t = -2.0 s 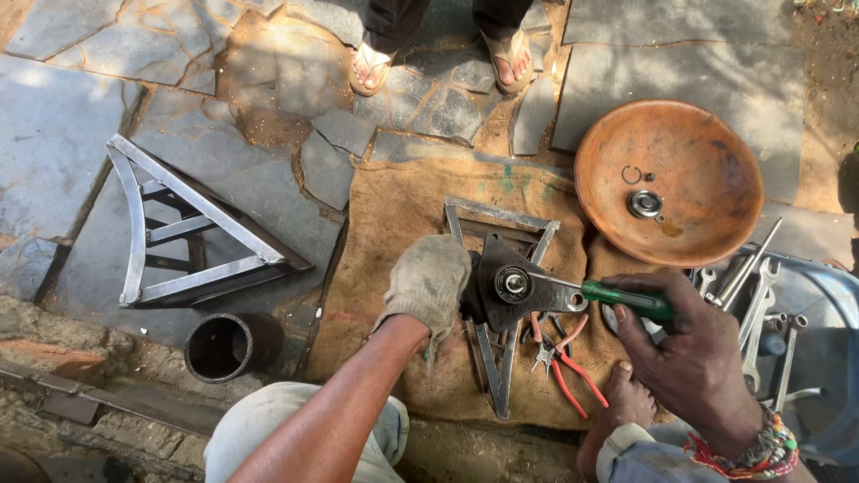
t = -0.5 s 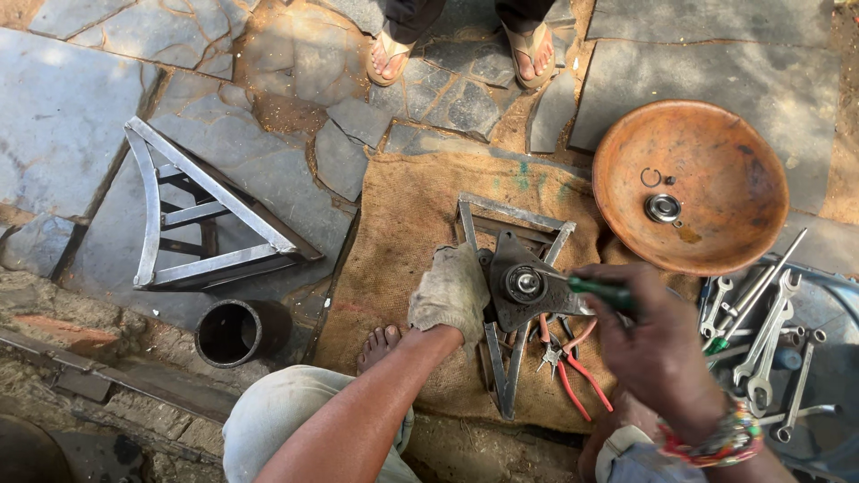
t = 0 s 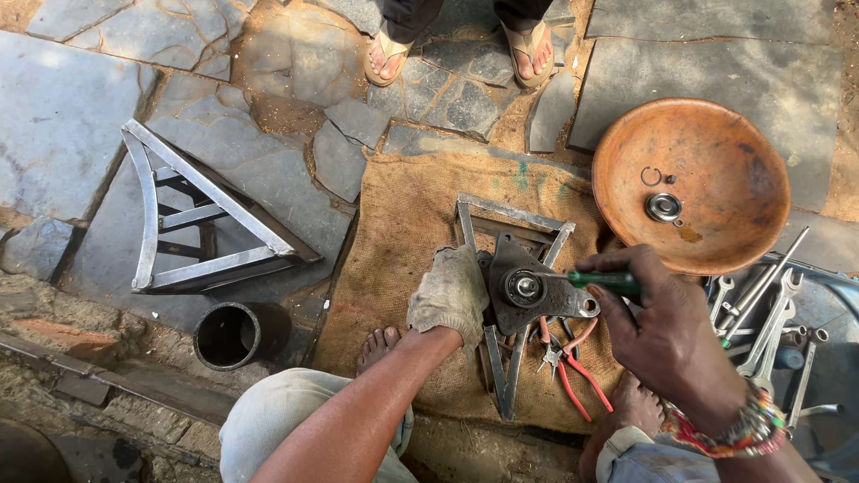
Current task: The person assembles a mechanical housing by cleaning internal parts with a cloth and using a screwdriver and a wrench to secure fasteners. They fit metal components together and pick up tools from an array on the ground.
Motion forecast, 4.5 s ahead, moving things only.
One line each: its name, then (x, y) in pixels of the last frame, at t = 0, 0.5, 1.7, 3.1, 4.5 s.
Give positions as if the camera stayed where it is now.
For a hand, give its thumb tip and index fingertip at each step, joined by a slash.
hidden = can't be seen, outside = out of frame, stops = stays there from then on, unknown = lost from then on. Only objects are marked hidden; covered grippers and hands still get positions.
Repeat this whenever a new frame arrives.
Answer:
green-handled screwdriver: (591, 279) (573, 263) (617, 273) (621, 292) (610, 314)
right hand: (599, 296)/(601, 273) (551, 270)/(579, 256) (639, 261)/(642, 255) (643, 275)/(646, 276) (622, 320)/(628, 317)

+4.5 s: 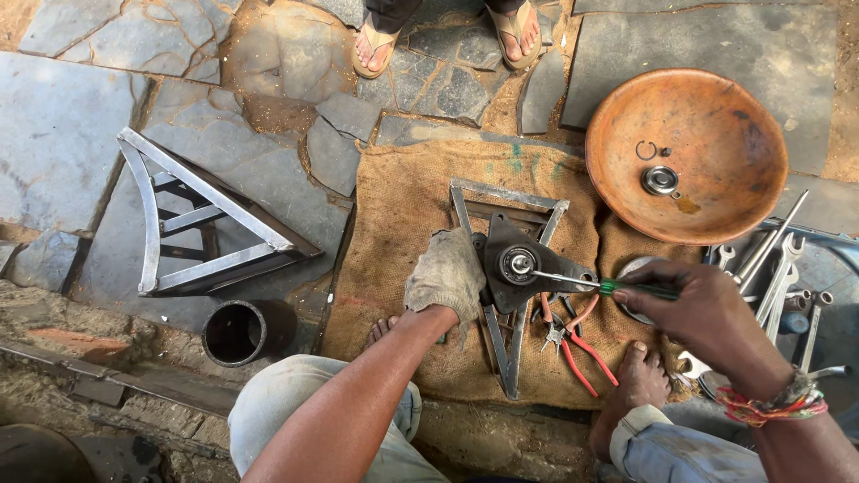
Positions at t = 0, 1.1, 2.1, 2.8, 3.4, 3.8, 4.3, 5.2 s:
green-handled screwdriver: (607, 287) (575, 348) (539, 364) stops
black metal pump housing: (518, 266) (518, 262) (512, 266) (514, 297) (523, 294) (521, 290) (523, 287) (504, 273)
left hand: (474, 269)/(465, 255) (435, 238)/(434, 242) (469, 271)/(462, 276) (455, 309)/(449, 291) (471, 330)/(463, 315) (459, 277)/(447, 274) (482, 279)/(477, 251) (461, 299)/(458, 257)
right hand: (618, 293)/(625, 289) (585, 376)/(579, 354) (558, 280)/(560, 257) (557, 325)/(568, 329) (563, 265)/(586, 231) (550, 278)/(588, 282) (538, 291)/(572, 275) (641, 280)/(637, 285)

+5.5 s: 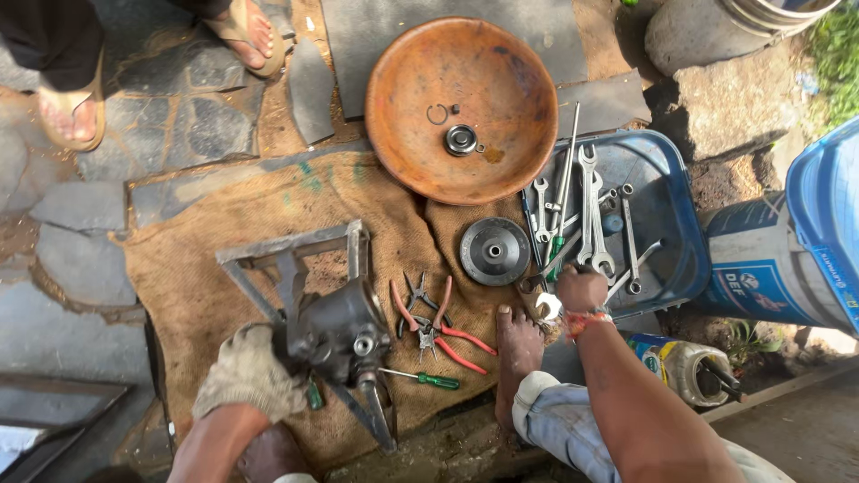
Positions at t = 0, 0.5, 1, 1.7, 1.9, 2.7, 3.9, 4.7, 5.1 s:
black metal pump housing: (336, 333) (332, 342) (355, 327) (336, 361) (335, 362) (325, 380) (343, 353) (330, 355) (347, 347)
long offset ring wrench: (632, 270) (632, 275) (556, 285) (419, 339) (416, 347) (412, 362) hidden outside (503, 375)
left hand: (303, 394)/(276, 357) (317, 386)/(288, 349) (318, 378)/(289, 346) (322, 399)/(306, 378) (332, 404)/(310, 363) (318, 419)/(292, 376) (319, 413)/(305, 371) (309, 399)/(294, 361) (322, 410)/(310, 375)
right hand: (561, 255)/(562, 258) (597, 303)/(605, 301) (515, 290)/(526, 278) (432, 421)/(419, 376) (419, 432)/(406, 379) (415, 443)/(399, 382) outside/(346, 474) outside (491, 431)/(489, 398)

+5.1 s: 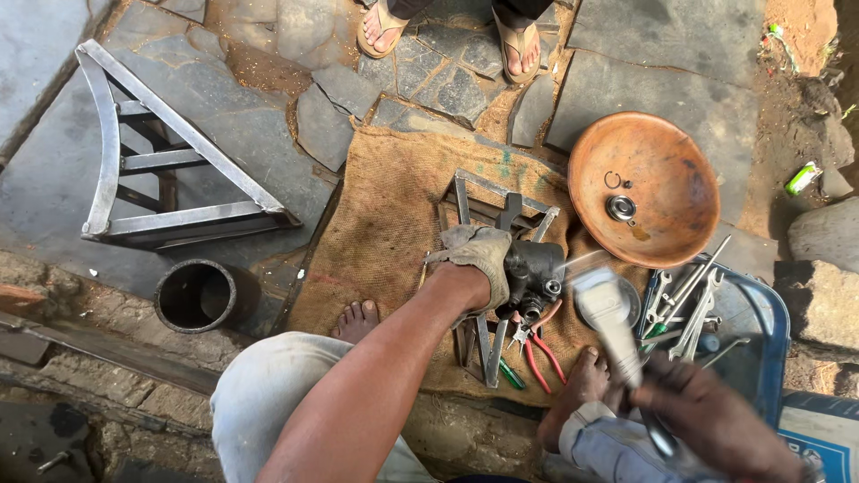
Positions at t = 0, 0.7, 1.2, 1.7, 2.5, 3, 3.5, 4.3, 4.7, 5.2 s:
black metal pump housing: (530, 272) (533, 268) (530, 268) (530, 270) (524, 279) (520, 279) (518, 285) (524, 216) (518, 211) (519, 207)
long offset ring wrench: (628, 362) (593, 206) (572, 196) (563, 194) (565, 191) (549, 254) stops
left hand: (486, 304)/(481, 279) (512, 288)/(507, 258) (506, 287)/(502, 262) (510, 288)/(498, 265) (485, 277)/(483, 257) (527, 224)/(510, 222) (504, 248)/(496, 242) (531, 177)/(509, 183) (514, 174)/(492, 185) (506, 174)/(492, 181)
right hand: (622, 384)/(615, 370) (562, 216)/(553, 236) (549, 208)/(544, 228) (541, 210)/(535, 226) (536, 215)/(532, 224) (554, 267)/(567, 279) (549, 268)/(548, 293) (545, 228)/(550, 228) (539, 213)/(541, 214) (546, 201)/(552, 200)

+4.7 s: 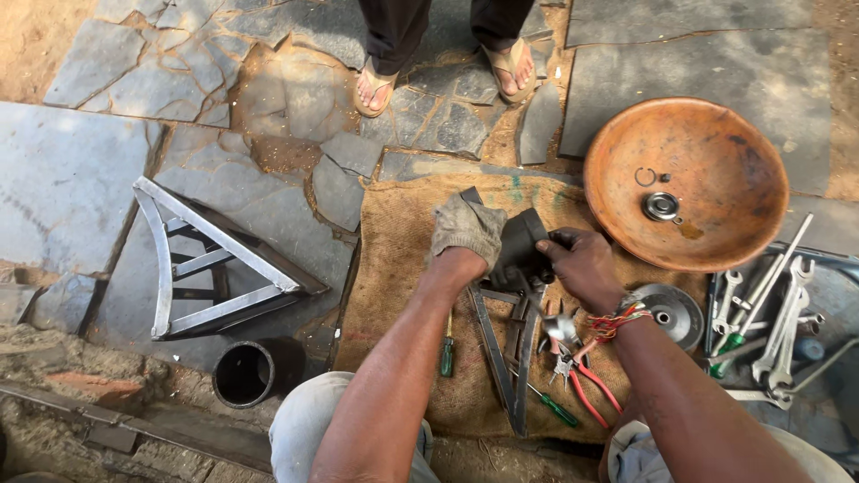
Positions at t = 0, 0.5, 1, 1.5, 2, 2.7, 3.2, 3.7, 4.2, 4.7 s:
long offset ring wrench: (536, 302) (536, 302) (533, 280) (537, 287) (552, 273) (562, 335) (558, 328) (550, 331) (546, 323) (545, 325)
left hand: (499, 216)/(484, 228) (496, 214)/(486, 222) (497, 212)/(494, 203) (502, 220)/(496, 218) (503, 212)/(498, 219) (494, 238)/(493, 234) (496, 210)/(489, 215) (512, 205)/(491, 202) (501, 201)/(494, 194) (507, 200)/(497, 187)
right hand: (541, 245)/(546, 243) (540, 236)/(552, 229) (547, 293)/(539, 284) (545, 303)/(559, 303) (582, 310)/(593, 305) (586, 386)/(582, 351) (577, 380)/(576, 343) (564, 383)/(571, 352) (581, 361)/(622, 309) (530, 374)/(584, 317)

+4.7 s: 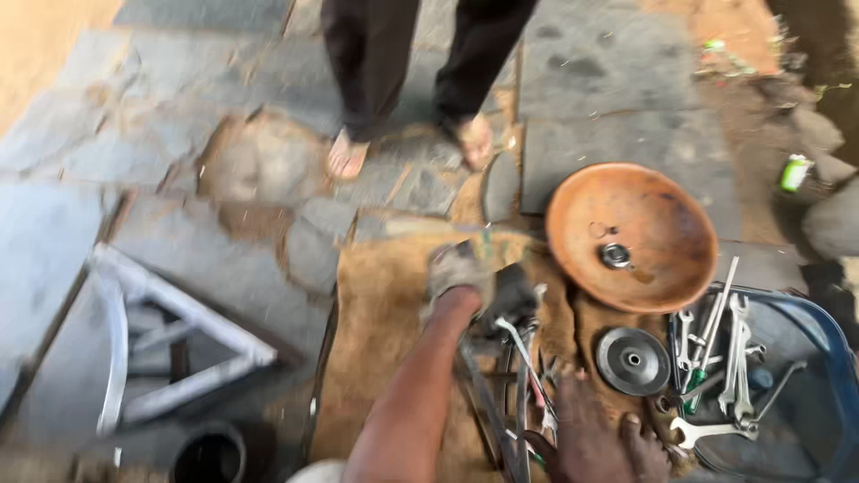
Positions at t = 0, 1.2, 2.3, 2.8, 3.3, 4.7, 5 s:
long offset ring wrench: (534, 376) (530, 361) (546, 371) (559, 387) (540, 380) (521, 346) (520, 346)
left hand: (484, 257)/(473, 245) (496, 259)/(475, 234) (501, 244)/(479, 245) (492, 237)/(483, 241) (491, 258)/(486, 253) (475, 238)/(471, 239) (419, 278)/(417, 278)
right hand: (526, 428)/(572, 364) (522, 383)/(532, 341) (565, 409)/(558, 380) (575, 401)/(598, 355) (562, 429)/(594, 378) (519, 363)/(525, 318) (507, 342)/(502, 306)

